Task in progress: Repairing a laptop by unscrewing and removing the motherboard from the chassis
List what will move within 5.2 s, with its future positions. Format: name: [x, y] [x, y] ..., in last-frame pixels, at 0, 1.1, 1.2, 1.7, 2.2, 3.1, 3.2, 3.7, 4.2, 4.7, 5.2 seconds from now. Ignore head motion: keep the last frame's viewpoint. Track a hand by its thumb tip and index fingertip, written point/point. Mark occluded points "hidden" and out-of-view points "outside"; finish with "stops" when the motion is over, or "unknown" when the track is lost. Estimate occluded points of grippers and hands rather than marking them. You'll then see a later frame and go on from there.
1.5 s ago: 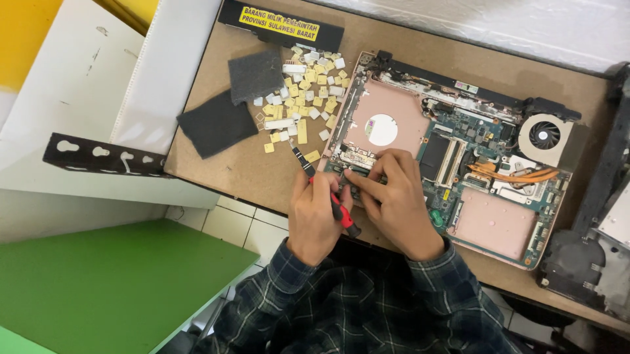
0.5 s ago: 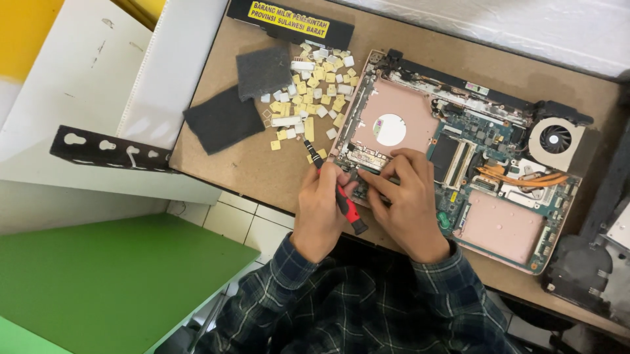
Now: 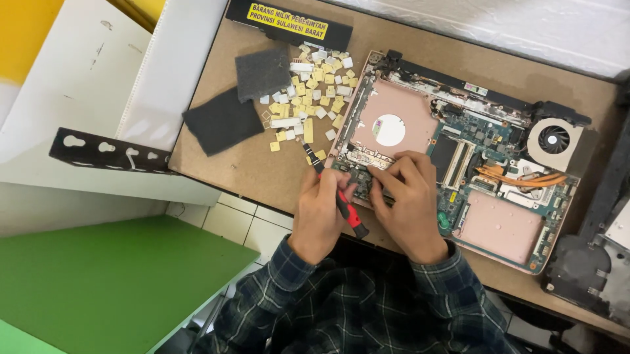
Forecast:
red and black precision screwdriver: [335, 189] [336, 190] [336, 190] [314, 168] [307, 166] stops
left hand: [355, 184]/[343, 187] [354, 184]/[343, 188] [353, 186]/[344, 189] [351, 179]/[322, 172] [345, 175]/[316, 169] [344, 180]/[318, 166] stops
right hand: [377, 179]/[370, 173] [378, 181]/[357, 170] [375, 184]/[358, 174] [374, 182]/[356, 174] [373, 184]/[355, 176] [372, 183]/[352, 177] [372, 184]/[354, 177] [372, 184]/[352, 176] [353, 187]/[350, 175] stops

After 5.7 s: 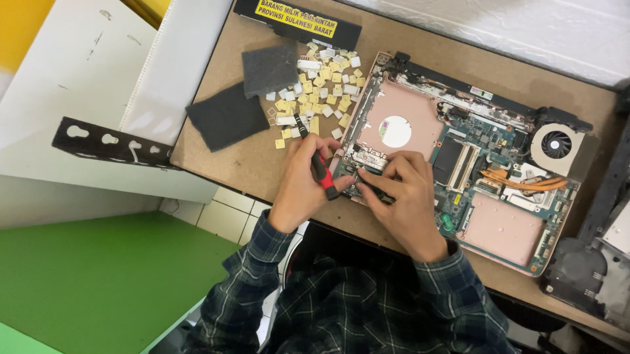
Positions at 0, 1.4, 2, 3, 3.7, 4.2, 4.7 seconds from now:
red and black precision screwdriver: [316, 158] [342, 190] [343, 187] [328, 182] [336, 189] [339, 189] [334, 183]
left hand: [354, 181]/[324, 160] [370, 189]/[356, 197] [358, 181]/[354, 190] [353, 180]/[340, 186] [352, 187]/[348, 193] [355, 184]/[350, 193] [355, 181]/[346, 186]
right hand: [361, 182]/[360, 175] [377, 174]/[372, 162] [380, 180]/[372, 171] [381, 178]/[374, 168] [375, 180]/[370, 179] stops

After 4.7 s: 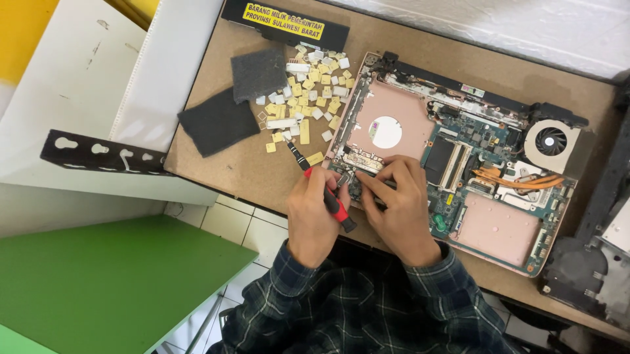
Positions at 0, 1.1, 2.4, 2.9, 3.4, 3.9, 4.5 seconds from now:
red and black precision screwdriver: [321, 186] [323, 191] [337, 186] [338, 187] [323, 174] [318, 166] [318, 161]
left hand: [342, 183]/[332, 189] [341, 186]/[334, 195] [352, 183]/[344, 188] [351, 185]/[344, 184] [342, 183]/[331, 177] [343, 183]/[327, 168] [332, 185]/[325, 163]
right hand: [366, 183]/[359, 178] [365, 182]/[357, 173] [364, 184]/[357, 174] [364, 187]/[357, 176] [353, 182]/[355, 176] stops

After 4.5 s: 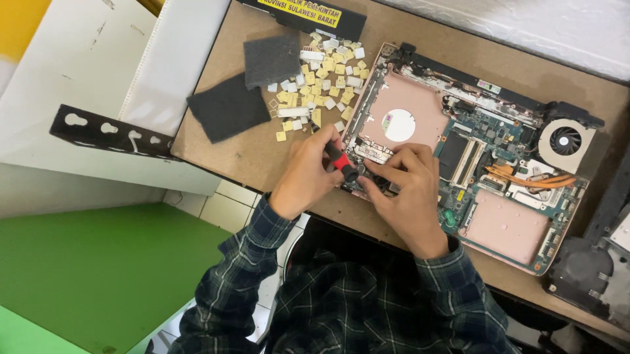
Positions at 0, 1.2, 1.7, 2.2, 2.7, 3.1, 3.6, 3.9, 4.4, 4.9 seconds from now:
left hand: [344, 176]/[339, 152] [347, 172]/[339, 150] [346, 169]/[337, 149] [359, 173]/[339, 152] [350, 173]/[339, 155] [361, 173]/[335, 153] [359, 176]/[331, 150] [357, 177]/[333, 148] [352, 174]/[336, 147] [353, 173]/[340, 146]
right hand: [362, 177]/[366, 165] [361, 181]/[366, 164] [361, 179]/[366, 164] [359, 178]/[365, 163] [361, 180]/[367, 165] [360, 177]/[364, 163] [360, 178]/[363, 164] [360, 177]/[363, 163] [367, 179]/[366, 169] [368, 192]/[364, 183]

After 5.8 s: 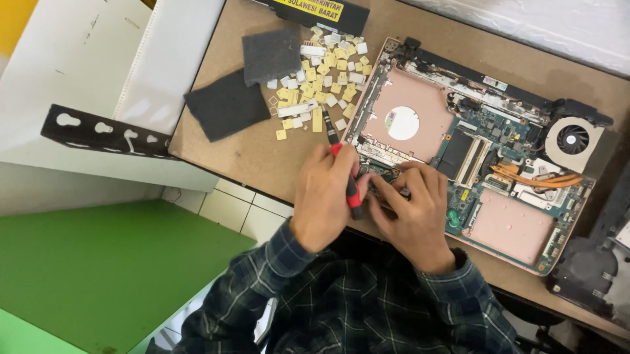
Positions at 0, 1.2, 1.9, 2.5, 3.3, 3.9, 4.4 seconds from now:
red and black precision screwdriver: [342, 164] [333, 193] [317, 161] [341, 161] [343, 180] stops
left hand: [368, 180]/[351, 174] [368, 188]/[355, 214] [354, 172]/[329, 161] [363, 169]/[350, 162] [365, 180]/[353, 186] [361, 177]/[359, 176] [362, 175]/[359, 176]
right hand: [372, 192]/[374, 179] [395, 189]/[388, 200] [382, 183]/[390, 165] [377, 181]/[379, 172] [374, 187]/[368, 181] [374, 186]/[367, 170] [376, 182]/[370, 170]

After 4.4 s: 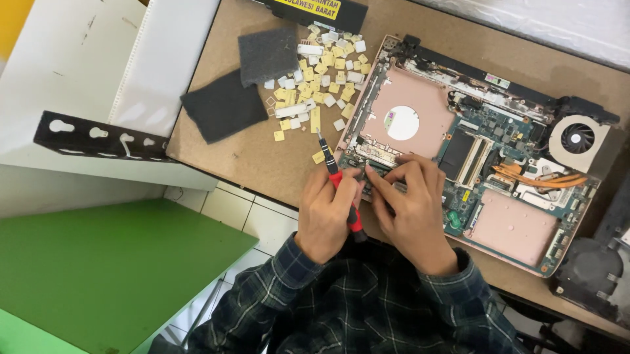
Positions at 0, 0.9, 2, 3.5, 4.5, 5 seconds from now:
left hand: [360, 179]/[356, 180] [361, 176]/[358, 173] [359, 178]/[355, 189] [359, 179]/[357, 187] [363, 178]/[355, 193] [361, 176]/[352, 200]

